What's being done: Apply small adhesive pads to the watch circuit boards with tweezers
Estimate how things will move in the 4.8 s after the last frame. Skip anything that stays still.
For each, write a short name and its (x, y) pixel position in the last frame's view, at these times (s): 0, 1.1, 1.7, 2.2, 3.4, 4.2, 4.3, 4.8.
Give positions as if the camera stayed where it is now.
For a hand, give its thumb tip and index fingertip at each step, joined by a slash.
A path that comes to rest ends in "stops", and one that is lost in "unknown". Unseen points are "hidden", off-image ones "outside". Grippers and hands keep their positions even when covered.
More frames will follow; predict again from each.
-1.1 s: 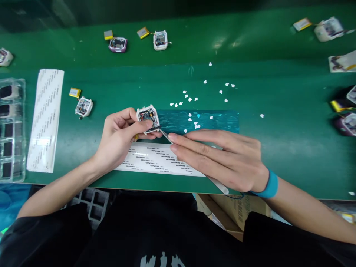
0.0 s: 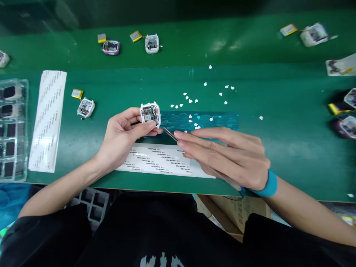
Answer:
metal tweezers: (203, 161) (194, 143) (197, 145) (198, 146) (241, 102) (241, 145) (271, 131) (239, 115)
white watch case with battery: (150, 115) hidden (34, 58) stops
purple watch case with battery: (111, 47) hidden (109, 86) (108, 82) (175, 172) (177, 165) (178, 165) (168, 130)
right hand: (188, 151)/(176, 148) (188, 140)/(178, 137) (189, 141)/(178, 137) (189, 141)/(180, 135) (218, 108)/(205, 123) (233, 143)/(218, 156) (263, 128)/(237, 143) (217, 112)/(200, 120)

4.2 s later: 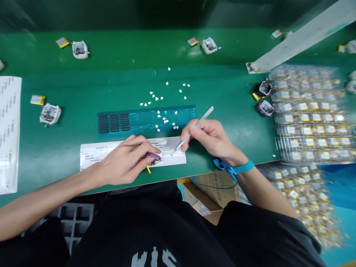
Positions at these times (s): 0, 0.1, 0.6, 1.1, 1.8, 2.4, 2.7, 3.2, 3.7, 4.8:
metal tweezers: (193, 129) (205, 114) (179, 104) (175, 109) (176, 114) (172, 123) (203, 106) (189, 108) (178, 119) hidden
purple watch case with battery: (152, 157) (152, 156) (138, 126) (139, 129) (136, 133) (134, 135) (139, 135) (55, 66) hidden (8, 55)
white watch case with battery: (80, 50) (80, 50) (80, 50) (80, 50) (80, 50) (80, 50) (80, 50) (80, 50) (30, 42) hidden
left hand: (151, 158)/(160, 155) (149, 156)/(159, 154) (140, 133)/(136, 113) (143, 137)/(134, 119) (138, 136)/(133, 122) (131, 133)/(125, 127) (132, 132)/(128, 124) (47, 57)/(53, 66) (52, 43)/(37, 43) (94, 121)/(105, 122)
right hand: (187, 128)/(180, 142) (200, 113)/(188, 127) (165, 104)/(155, 112) (160, 107)/(153, 116) (160, 115)/(151, 119) (156, 122)/(145, 127) (191, 100)/(174, 99) (175, 108)/(163, 100) (165, 120)/(155, 113) unknown

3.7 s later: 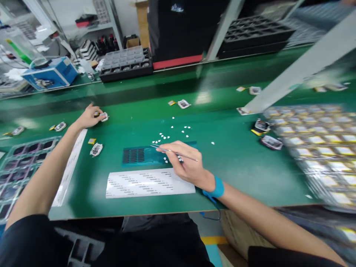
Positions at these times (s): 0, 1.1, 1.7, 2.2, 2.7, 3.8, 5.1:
metal tweezers: (175, 153) hidden hidden hidden hidden (159, 134) hidden
white watch case with battery: (103, 116) hidden hidden hidden (130, 136) stops
white watch case with battery: (184, 104) hidden hidden hidden (140, 143) (140, 147) hidden
left hand: (109, 113)/(103, 113) (125, 153)/(130, 154) unknown

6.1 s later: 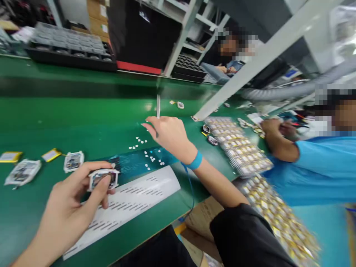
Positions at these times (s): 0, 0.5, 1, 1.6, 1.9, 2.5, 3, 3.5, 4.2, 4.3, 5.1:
metal tweezers: (159, 115) (159, 120) (139, 157) (133, 161) (136, 161) (136, 159) (136, 163) (180, 167) (177, 167) stops
white watch case with battery: hidden (104, 175) (107, 179) (108, 185) (107, 188) (111, 191) (111, 188) (138, 208) (143, 211) (143, 211) (144, 204)
right hand: (143, 124)/(147, 125) (152, 130)/(147, 122) (131, 176)/(118, 168) (127, 177)/(118, 172) (125, 185)/(114, 177) (119, 191)/(114, 186) (115, 183)/(117, 186) (187, 166)/(159, 166) (167, 166)/(163, 172) (166, 164)/(162, 171) (168, 165)/(163, 168)

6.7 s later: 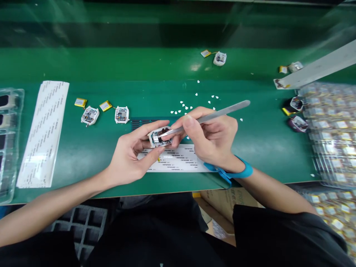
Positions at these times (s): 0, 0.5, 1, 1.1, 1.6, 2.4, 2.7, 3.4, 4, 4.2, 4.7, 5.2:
metal tweezers: (205, 119) (202, 119) (193, 116) (190, 115) (186, 119) (206, 153) (192, 161) (188, 161) (190, 153) (194, 151) (199, 154) (204, 143)
white watch case with battery: (160, 137) (160, 136) (160, 122) (160, 119) (165, 120) (164, 98) (157, 112) (158, 115) hidden (124, 67) (40, 32) (40, 32)
white watch case with battery: (220, 59) (220, 59) (220, 59) (220, 59) (220, 59) (220, 59) (220, 59) (220, 59) (220, 59) (220, 59) (200, 47) (191, 54)
right hand: (182, 118)/(173, 132) (177, 120)/(169, 135) (178, 117)/(170, 123) (173, 117)/(167, 124) (171, 120)/(163, 121) (186, 139)/(173, 138) (175, 148)/(167, 145) (173, 150)/(162, 146) (173, 144)/(165, 140) (179, 141)/(174, 134) (199, 145)/(174, 138) (206, 125)/(184, 123)

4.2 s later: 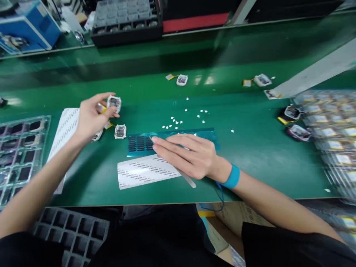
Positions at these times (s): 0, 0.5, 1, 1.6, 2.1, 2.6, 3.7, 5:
metal tweezers: (174, 163) (177, 165) (179, 156) (174, 155) (174, 159) (173, 162) (179, 163) (176, 166)
white watch case with battery: (114, 104) (64, 96) stops
white watch case with battery: (182, 80) (179, 78) (168, 87) (152, 145) (151, 147) (150, 148) (153, 154) (151, 152)
left hand: (120, 108)/(115, 98) (180, 74)/(179, 71) (175, 83)/(174, 81) (158, 144)/(161, 135) (154, 146)/(159, 136) (153, 146)/(160, 137) (161, 150)/(162, 148) (156, 149)/(156, 151)
right hand: (162, 154)/(156, 148) (175, 157)/(157, 151) (180, 141)/(160, 140) (165, 146)/(161, 141) (165, 146)/(158, 142) (170, 146)/(158, 144) (172, 141)/(161, 138) (164, 151)/(156, 146)

